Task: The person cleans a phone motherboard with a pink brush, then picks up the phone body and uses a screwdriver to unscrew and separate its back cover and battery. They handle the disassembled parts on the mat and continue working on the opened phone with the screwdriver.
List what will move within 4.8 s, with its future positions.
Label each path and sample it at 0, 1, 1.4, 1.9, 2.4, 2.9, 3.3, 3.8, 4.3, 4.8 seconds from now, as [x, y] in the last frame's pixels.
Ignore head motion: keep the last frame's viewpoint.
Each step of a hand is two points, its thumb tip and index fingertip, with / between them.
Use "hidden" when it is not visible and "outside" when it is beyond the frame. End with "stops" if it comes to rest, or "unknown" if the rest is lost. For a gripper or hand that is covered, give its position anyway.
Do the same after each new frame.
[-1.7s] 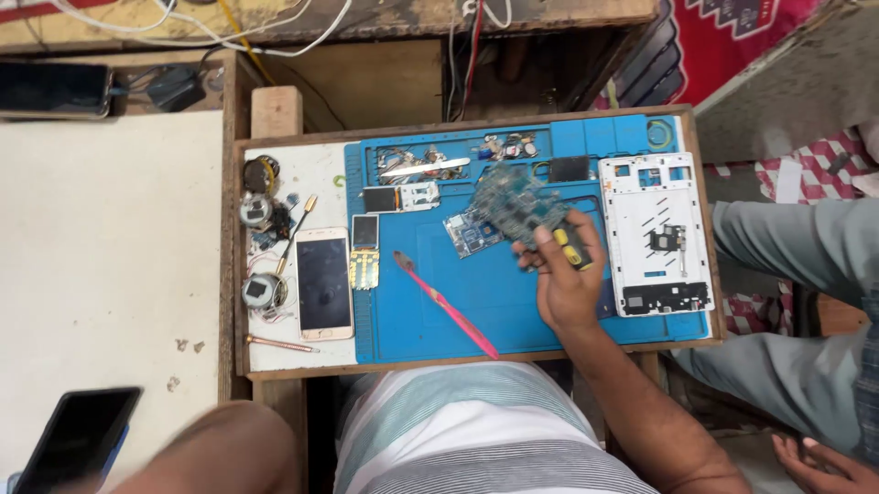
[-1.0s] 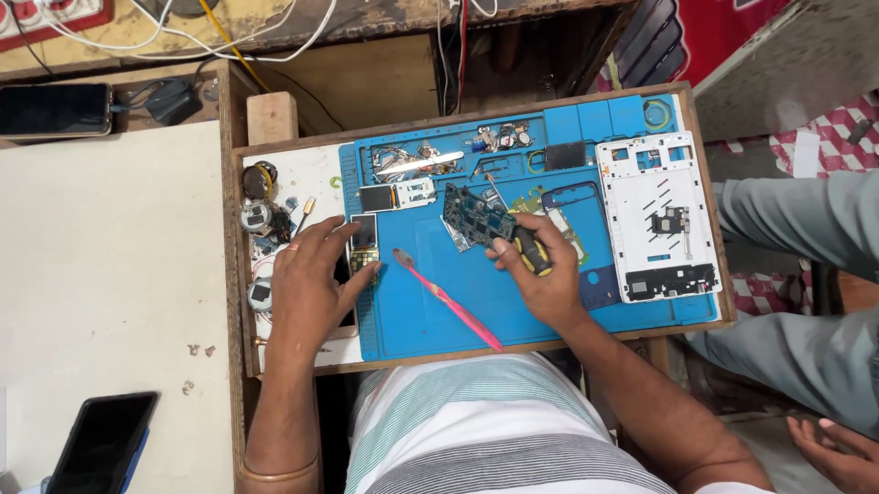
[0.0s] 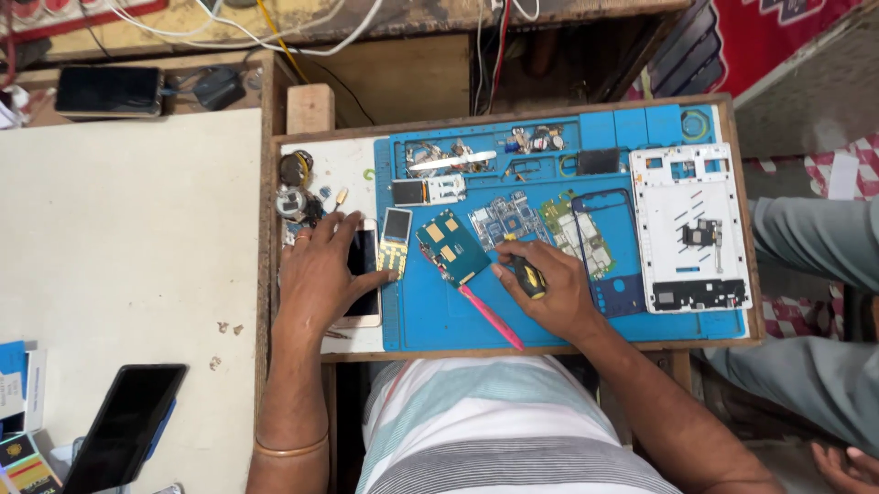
black and yellow screwdriver: [523, 272] [520, 266] [521, 265] [498, 250] hidden hidden hidden hidden hidden hidden
smartphone body: [360, 273] [359, 297] [351, 305] [355, 295] [470, 229] [468, 215] [467, 216] [467, 223] stops
left hand: [390, 280]/[353, 218] [389, 290]/[346, 243] [379, 305]/[363, 247] [384, 270]/[368, 236] [445, 168]/[441, 165] [479, 188]/[448, 154] [473, 185]/[443, 156] [473, 190]/[441, 161] [477, 192]/[445, 161] [479, 202]/[450, 161]
right hand: [497, 271]/[501, 249] [495, 268]/[496, 246] [495, 267]/[496, 245] [476, 292]/[488, 248] [493, 294]/[498, 254] [508, 282]/[504, 247] stops

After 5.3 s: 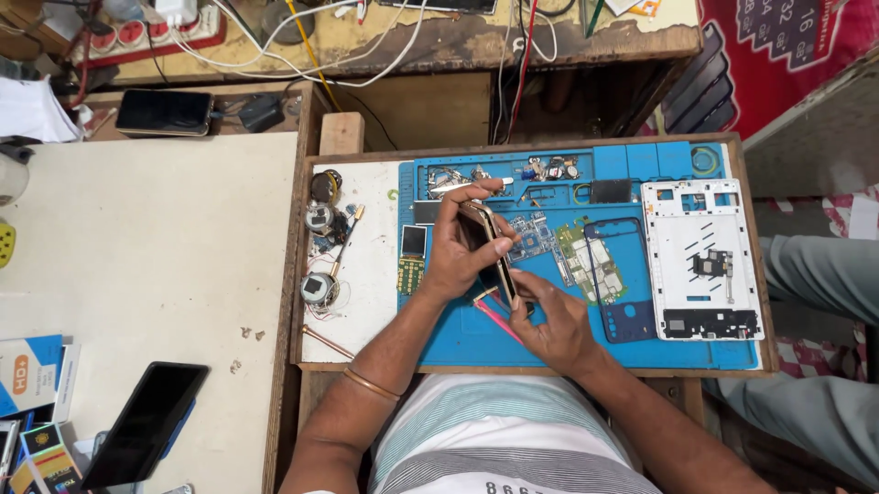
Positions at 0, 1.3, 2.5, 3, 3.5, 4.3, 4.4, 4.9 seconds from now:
black and yellow screwdriver: hidden hidden [512, 286] [512, 286] [512, 286] [556, 285] [565, 279] [555, 275]
smartphone body: [492, 255] [490, 245] [408, 222] [398, 199] [433, 225] [393, 206] stops
gold phone back cover: hidden [506, 257] [585, 190] [596, 189] [567, 192] [449, 151] stops
left hand: [507, 241]/[488, 195] [470, 198]/[483, 173] [367, 178]/[410, 137] [350, 173]/[380, 139] [423, 202]/[458, 160] [335, 177]/[395, 147] [333, 177]/[397, 157] [338, 174]/[401, 158]
right hand: [515, 300]/[518, 270] [529, 294]/[528, 266] [633, 222]/[634, 225] [642, 223]/[657, 219] [602, 235]/[626, 199] [546, 293]/[543, 266] [555, 287]/[560, 265] [467, 325]/[468, 282]

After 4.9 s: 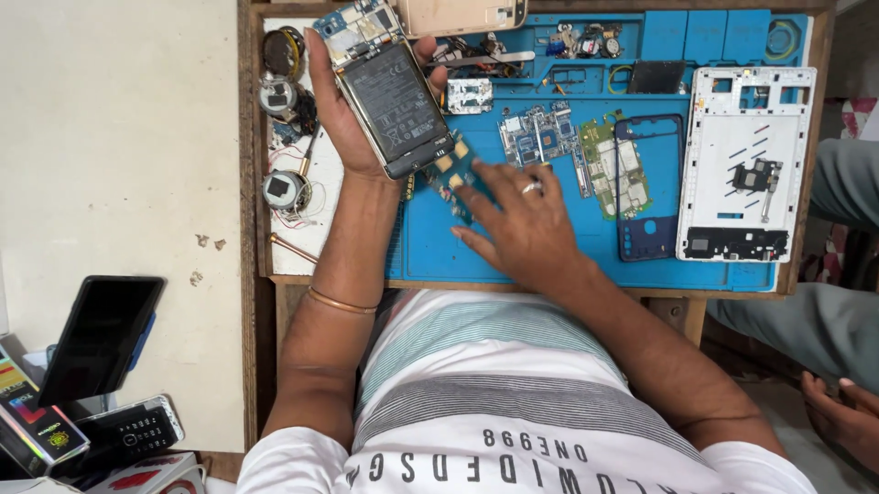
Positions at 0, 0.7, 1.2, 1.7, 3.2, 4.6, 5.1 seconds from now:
teal circuit board: [457, 176] [444, 210] [459, 191] stops
black and yellow screwdriver: [564, 184] [550, 177] [562, 219] stops
smartphone body: [385, 88] [376, 87] [376, 86] [381, 88] [386, 104] [347, 80] [352, 79]
gold phone back cover: [461, 14] [461, 14] [461, 14] [461, 14] [500, 43] [551, 139] [548, 135]
blue L-shaped motherboard: [540, 136] [540, 136] [540, 136] [536, 137] [602, 116] [615, 125] [615, 125]
dark blue phone frame: [648, 187] [648, 187] [639, 226] [628, 216] stops
left hand: [302, 41]/[386, 21] [294, 44]/[379, 23] [297, 48]/outside [302, 47]/[381, 21] [318, 50]/[406, 10] [256, 49]/[336, 2] [258, 53]/[338, 12]
right hand: [459, 234]/[462, 187] [474, 261]/[481, 207] [566, 114]/[574, 107] [558, 104]/[566, 95] [585, 120]/[609, 81] [605, 187]/[585, 161] [475, 227]/[487, 161]

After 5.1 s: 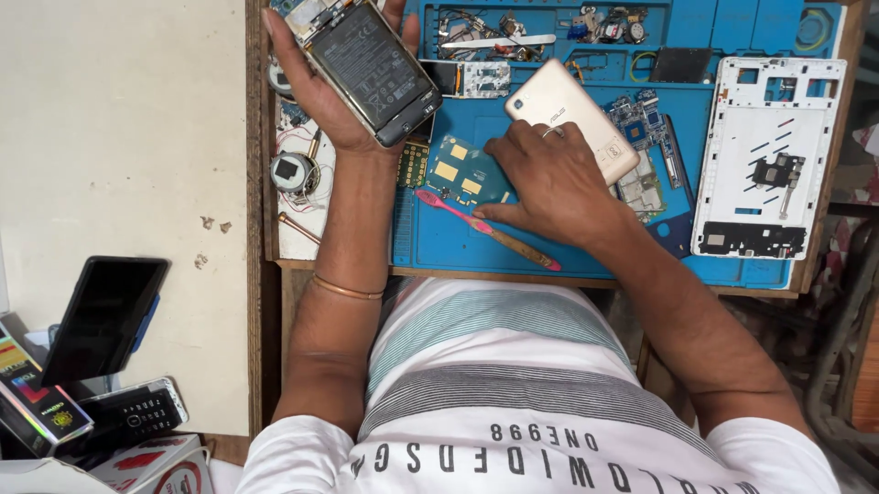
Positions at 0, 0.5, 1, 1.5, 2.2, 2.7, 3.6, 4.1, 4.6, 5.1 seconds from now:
teal circuit board: [467, 174] [540, 131] [514, 166] [507, 163] [499, 159] [499, 159] [499, 159] [498, 169] [439, 116] [442, 145]
smartphone body: [363, 60] [366, 57] [420, 85] [486, 107] [617, 79] [623, 77] [644, 69] [706, 55] stops
yellow keypad board with screen: [413, 155] [413, 155] hidden hidden [414, 131] [439, 96] [414, 97] [394, 98] stops
white keypad board with screen: [464, 80] [464, 80] [464, 80] [464, 80] [464, 80] [464, 80] [419, 93] [433, 91] stops
left hand: [265, 29]/outside [264, 31]/outside [348, 26]/[450, 14] [440, 45]/[495, 62] [429, 141]/[401, 79] [442, 117]/[450, 36] [419, 126]/[399, 60] [474, 197]/[488, 131] [416, 137]/[411, 129] [441, 146]/[425, 101]
right hand: [482, 217]/[497, 149] [552, 152]/[569, 134] [508, 195]/[529, 159] [516, 177]/[493, 154] [613, 125]/[604, 111] [617, 126]/[609, 116] [640, 118]/[629, 112] [690, 108]/[679, 101] stops

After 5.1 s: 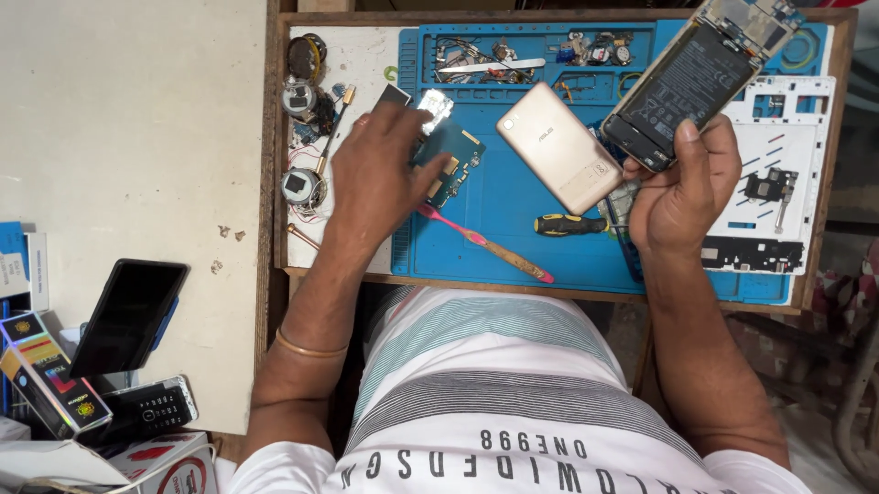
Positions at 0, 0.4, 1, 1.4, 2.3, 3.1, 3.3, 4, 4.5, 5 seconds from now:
teal circuit board: [448, 162] [430, 195] stops
smartphone body: [699, 77] [699, 83] [712, 90] [487, 158] [390, 134] [393, 156] [395, 184] [373, 126] [369, 117] [363, 112]
gold phone back cover: [558, 148] [563, 160] [455, 158] [465, 164] stops
blue L-shaped motherboard: [614, 143] [614, 143] [614, 143] [614, 143] [677, 154] [626, 199] stops
left hand: [445, 163]/[430, 120] [508, 160]/[561, 122] [397, 149]/[408, 153] [455, 190]/[480, 133] [364, 133]/[415, 117] [364, 156]/[415, 138] [365, 178]/[418, 165] [341, 123]/[396, 108] [333, 120]/[389, 95] [302, 119]/[378, 89]
right hand: [689, 123]/[677, 123] [695, 124]/[683, 121] [713, 120]/[695, 117] [506, 215]/[503, 198] [685, 148]/[699, 124] [817, 90]/[826, 65] [808, 98]/[816, 71] [747, 190]/[727, 186] [773, 190]/[750, 187] [863, 218]/[846, 205]

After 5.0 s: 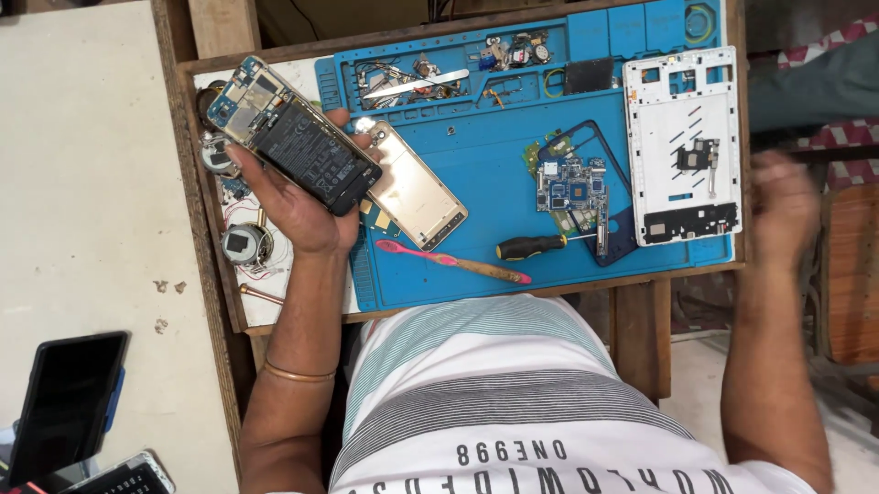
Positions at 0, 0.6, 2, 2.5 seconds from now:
smartphone body: [295, 134] [304, 129] [309, 132] [367, 173]
left hand: [230, 153]/[306, 109] [238, 146]/[326, 106] [245, 153]/[332, 115] [318, 183]/[388, 150]
right hand: [775, 164]/[759, 154] [630, 267]/[605, 275] [609, 248]/[602, 251] [809, 195]/[802, 195]

